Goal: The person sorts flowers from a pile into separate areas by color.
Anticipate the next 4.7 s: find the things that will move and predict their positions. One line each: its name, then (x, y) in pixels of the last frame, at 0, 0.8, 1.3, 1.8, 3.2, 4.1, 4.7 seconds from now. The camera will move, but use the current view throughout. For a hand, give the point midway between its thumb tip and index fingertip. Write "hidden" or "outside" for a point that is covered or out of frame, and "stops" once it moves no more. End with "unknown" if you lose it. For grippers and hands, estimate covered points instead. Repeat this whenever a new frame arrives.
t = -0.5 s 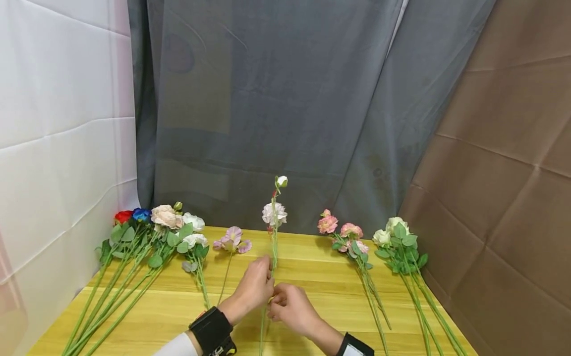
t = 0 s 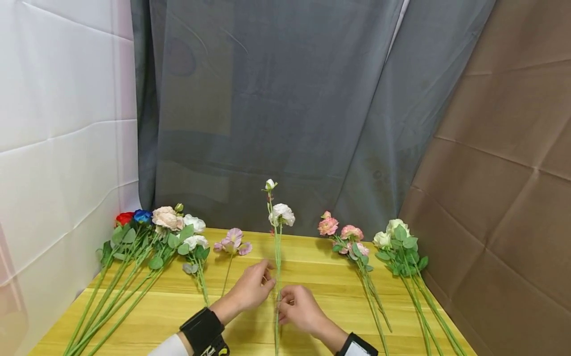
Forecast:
pale white flower with bud on a bare stem: (277, 244) (293, 263) stops
short-stemmed lilac-pink flower: (232, 248) (232, 248) (232, 248) (240, 239) (307, 231) (345, 233) (332, 234)
left hand: (279, 278) (220, 291) (227, 287) (232, 287) (282, 295) (193, 279) (189, 297)
right hand: (284, 307) (312, 308) (308, 303) (312, 297) (297, 284) (354, 272) (352, 278)

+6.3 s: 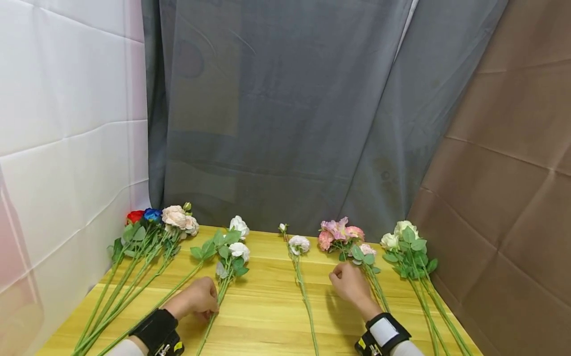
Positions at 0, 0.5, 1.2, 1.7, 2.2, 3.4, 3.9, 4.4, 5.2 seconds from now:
leafy white flower spray with green bud: (230, 271) (230, 262) (229, 247) (256, 246) (270, 241) (290, 249) (284, 253) stops
white rose: (215, 248) (215, 248) (215, 248) (215, 248) (215, 248) (219, 250) (222, 245) (225, 241) (275, 225)
left hand: (221, 309) (218, 296) (231, 286) (259, 287) (276, 280) (193, 285) unknown
right hand: (339, 275) (339, 278) (320, 282) (273, 309) (275, 312) (315, 304) (298, 305) (310, 291) (272, 307)

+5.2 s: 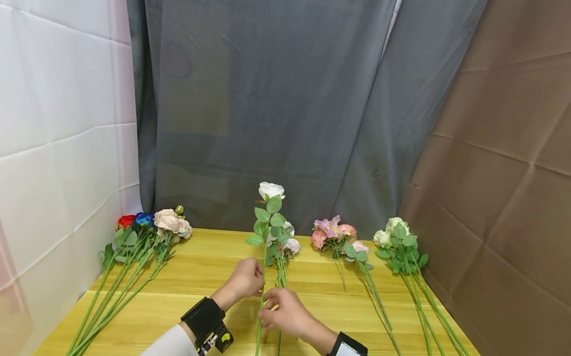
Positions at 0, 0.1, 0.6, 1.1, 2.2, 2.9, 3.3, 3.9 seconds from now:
white rose: (268, 225) (270, 225) (292, 218) (288, 237) stops
blush double flower on a bare stem: (161, 232) (161, 232) (161, 232) (161, 232) hidden (158, 222) (196, 221) (234, 231)
left hand: (266, 281) (271, 280) (272, 284) (220, 283) unknown
right hand: (267, 307) (270, 305) (303, 292) (316, 298) (316, 292) (306, 281) (274, 283) (238, 298)

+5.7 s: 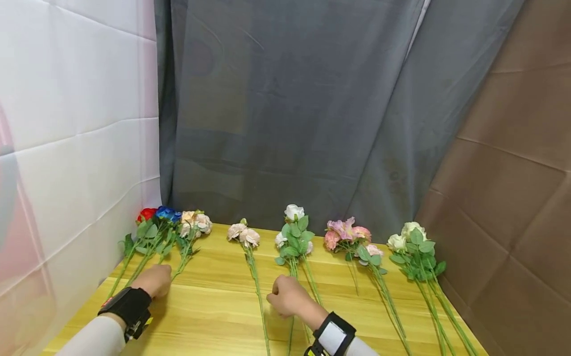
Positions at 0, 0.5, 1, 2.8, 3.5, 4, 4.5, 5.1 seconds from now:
leafy blush flower spray with bud: hidden (198, 227) (234, 218) (240, 241) stops
peach-yellow rose: (178, 232) (178, 232) (178, 232) hidden hidden (215, 225) (239, 220) (253, 234)
right hand: (281, 302) (284, 293) (240, 305) (244, 319) (259, 310) (253, 301) (231, 304) (258, 307)

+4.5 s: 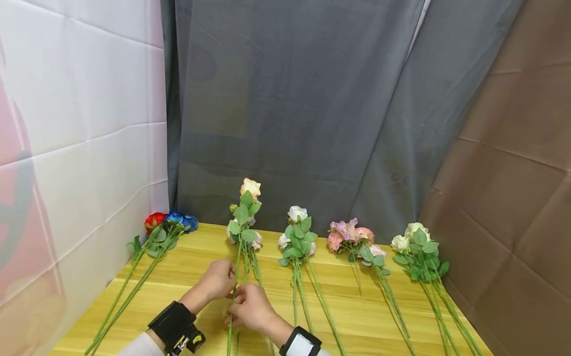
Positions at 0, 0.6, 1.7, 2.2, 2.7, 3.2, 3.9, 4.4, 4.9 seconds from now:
peach-yellow rose: (243, 222) (256, 235) (258, 243) stops
bright blue rose: (169, 230) (169, 230) (169, 230) (169, 230) (173, 236) (197, 203) (195, 211) (198, 214) hidden
left hand: (238, 280) (231, 278) (176, 275) unknown
right hand: (235, 303) (262, 306) (263, 307) (266, 296) (275, 279) (218, 292) (216, 302) (216, 303) unknown

